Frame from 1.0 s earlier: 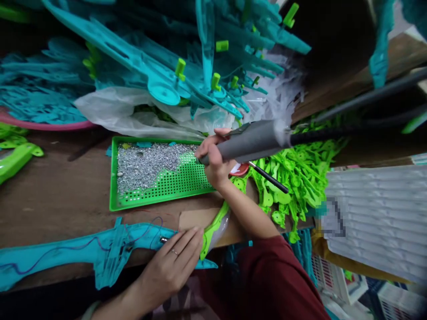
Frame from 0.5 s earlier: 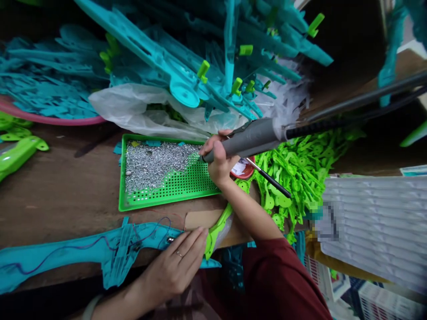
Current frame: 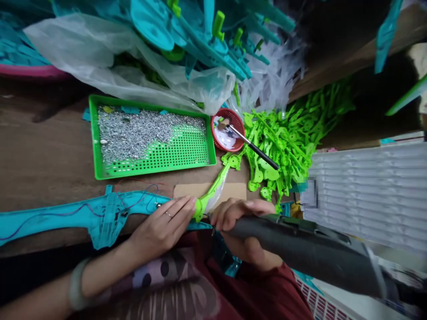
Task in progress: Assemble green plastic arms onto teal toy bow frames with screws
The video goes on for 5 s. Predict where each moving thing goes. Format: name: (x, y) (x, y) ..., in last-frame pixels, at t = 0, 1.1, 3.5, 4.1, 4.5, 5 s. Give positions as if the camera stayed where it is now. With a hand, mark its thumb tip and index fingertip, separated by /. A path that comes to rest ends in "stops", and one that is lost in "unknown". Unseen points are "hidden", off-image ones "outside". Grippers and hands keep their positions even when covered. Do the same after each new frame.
teal bow frame with wires: (107, 217) (87, 238) hidden (129, 222) (116, 227) (107, 237)
left hand: (185, 222)/(195, 209) (64, 228)/(93, 206) unknown

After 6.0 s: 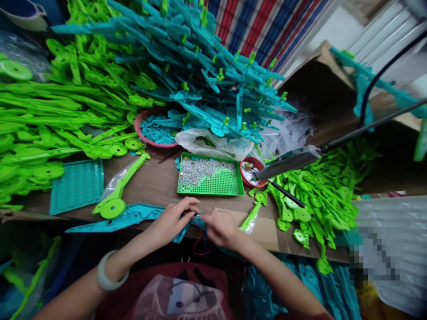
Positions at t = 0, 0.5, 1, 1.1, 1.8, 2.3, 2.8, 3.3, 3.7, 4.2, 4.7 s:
left hand: (193, 212)/(200, 204) (186, 214)/(190, 211) (186, 227)/(189, 221) (187, 227)/(188, 221) (188, 227)/(190, 221) (187, 228)/(191, 219) (191, 224)/(206, 221) (196, 229)/(203, 227) (196, 227)/(202, 225) (199, 227)/(200, 227) (197, 224)/(199, 222)
right hand: (204, 225)/(197, 219) (197, 212)/(196, 212) (195, 212)/(193, 215) (195, 213)/(193, 215) (197, 213)/(194, 217) (187, 235)/(190, 226) (220, 229)/(221, 215) (208, 230)/(205, 221) (207, 219)/(205, 221) (204, 216)/(203, 218) (205, 216)/(204, 220)

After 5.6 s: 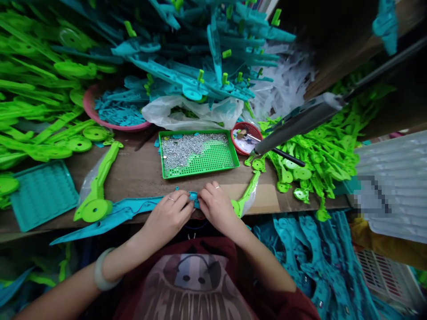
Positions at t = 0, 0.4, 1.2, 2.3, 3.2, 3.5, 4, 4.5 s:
right hand: (199, 197)/(199, 201) (200, 201)/(195, 202) (200, 202)/(195, 207) (200, 207)/(200, 204) (215, 235)/(207, 231) (217, 221)/(215, 224) (220, 219)/(217, 221) (217, 199)/(210, 199)

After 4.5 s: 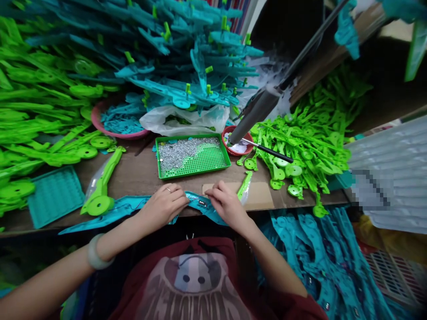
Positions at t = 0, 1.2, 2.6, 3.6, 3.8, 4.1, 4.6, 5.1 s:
teal bow frame with wires: (173, 203) (175, 205) (183, 194) (184, 194) (184, 194) (183, 194) (183, 193) (185, 195)
left hand: (188, 205)/(188, 203) (190, 210)/(191, 209) (199, 196)/(201, 193) (199, 194)/(205, 189) (199, 195)/(206, 189) (200, 196)/(206, 190) (203, 199)/(205, 191) (204, 198)/(208, 191)
right hand: (209, 195)/(203, 195) (200, 199)/(203, 204) (215, 192)/(212, 189) (212, 190)/(211, 192) (213, 192)/(211, 194) (216, 190)/(213, 181) (216, 192)/(213, 188) (217, 200)/(214, 200)

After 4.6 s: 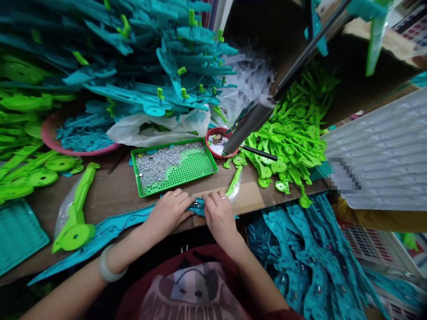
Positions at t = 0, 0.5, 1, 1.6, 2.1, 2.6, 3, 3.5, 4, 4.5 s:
teal bow frame with wires: (169, 209) (173, 211) (172, 210) (165, 210) (166, 211) (164, 214) (164, 211) (164, 210) (164, 212) (161, 214)
left hand: (193, 211)/(193, 202) (193, 210)/(197, 202) (194, 211)/(195, 203) (195, 209)/(196, 206) (193, 210)/(197, 204) (181, 220)/(187, 211) (175, 227)/(182, 219) (175, 226)/(180, 218) (178, 221)/(181, 212) (175, 220)/(179, 213)
right hand: (205, 203)/(202, 198) (207, 211)/(204, 211) (207, 210)/(206, 213) (207, 209)/(202, 209) (206, 216)/(204, 215) (209, 224)/(204, 219) (210, 227)/(203, 220) (210, 217)/(203, 213) (210, 227)/(208, 214) (183, 222)/(179, 210)

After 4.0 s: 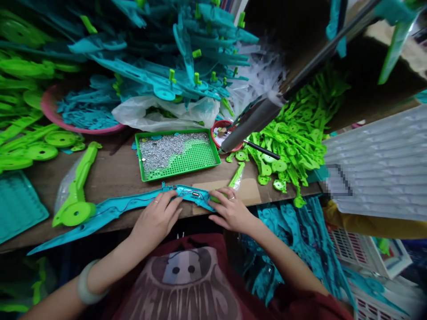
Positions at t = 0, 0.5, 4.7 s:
teal bow frame with wires: (165, 197) (163, 199) (151, 220)
left hand: (179, 208)/(182, 199) (177, 206)/(180, 200) (156, 256)/(160, 243)
right hand: (210, 216)/(208, 204) (183, 209)/(180, 197) (175, 197)/(162, 181)

